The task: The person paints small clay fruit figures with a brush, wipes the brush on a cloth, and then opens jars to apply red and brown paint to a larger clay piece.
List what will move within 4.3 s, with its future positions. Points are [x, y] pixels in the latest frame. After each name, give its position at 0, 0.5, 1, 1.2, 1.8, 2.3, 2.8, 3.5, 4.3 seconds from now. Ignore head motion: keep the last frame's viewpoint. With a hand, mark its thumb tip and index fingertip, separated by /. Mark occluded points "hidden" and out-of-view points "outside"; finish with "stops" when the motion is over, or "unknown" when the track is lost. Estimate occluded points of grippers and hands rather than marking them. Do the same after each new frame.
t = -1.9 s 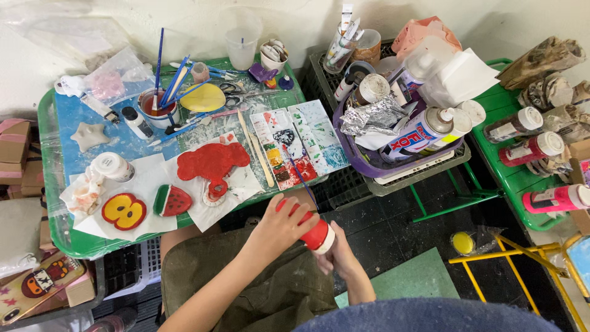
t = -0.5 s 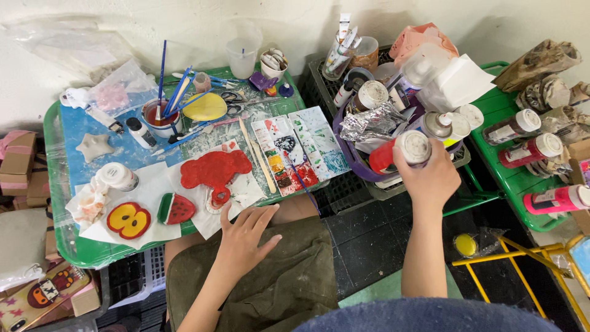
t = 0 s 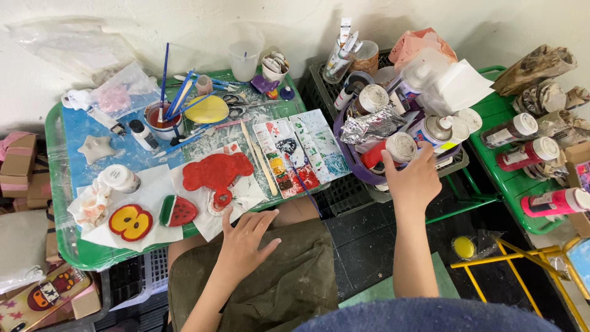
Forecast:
brown paint jar: [362, 105] [360, 106] [358, 107] [356, 107] [259, 256] [249, 258] [229, 292] [235, 270] [216, 260]
white jar lid with brown inside: [374, 98] [369, 97] [368, 95] [367, 94] [272, 248] [262, 252] [260, 278] [255, 264] [256, 193]
left hand: [277, 241]/[274, 211] [268, 238]/[265, 215] [262, 236]/[257, 214] [266, 229]/[259, 207] [269, 266]/[259, 229] [260, 273]/[251, 233] [232, 312]/[254, 280] [242, 293]/[243, 256] [228, 284]/[214, 237]
right hand: [382, 153]/[422, 145] [358, 103]/[374, 84] [356, 104]/[377, 72] [352, 102]/[377, 72] [266, 261]/[271, 225] [273, 270]/[257, 243] [263, 257]/[263, 298] [268, 275]/[247, 261] [251, 207]/[270, 179]

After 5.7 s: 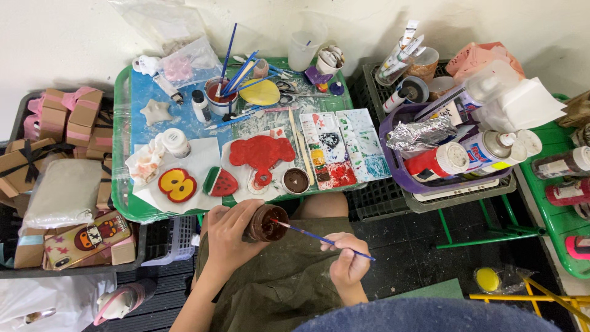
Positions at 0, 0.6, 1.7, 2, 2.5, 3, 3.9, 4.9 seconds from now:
thin blue paintbrush: [321, 239] [315, 235] [384, 201] [381, 201] [378, 202] [377, 200] [383, 199] [341, 230]
right hand: [348, 249]/[342, 242] [342, 238]/[333, 236] [407, 214]/[401, 211] [398, 211]/[392, 207] [392, 211]/[389, 205] [392, 211]/[388, 206] [405, 211]/[399, 207] [368, 237]/[362, 235]

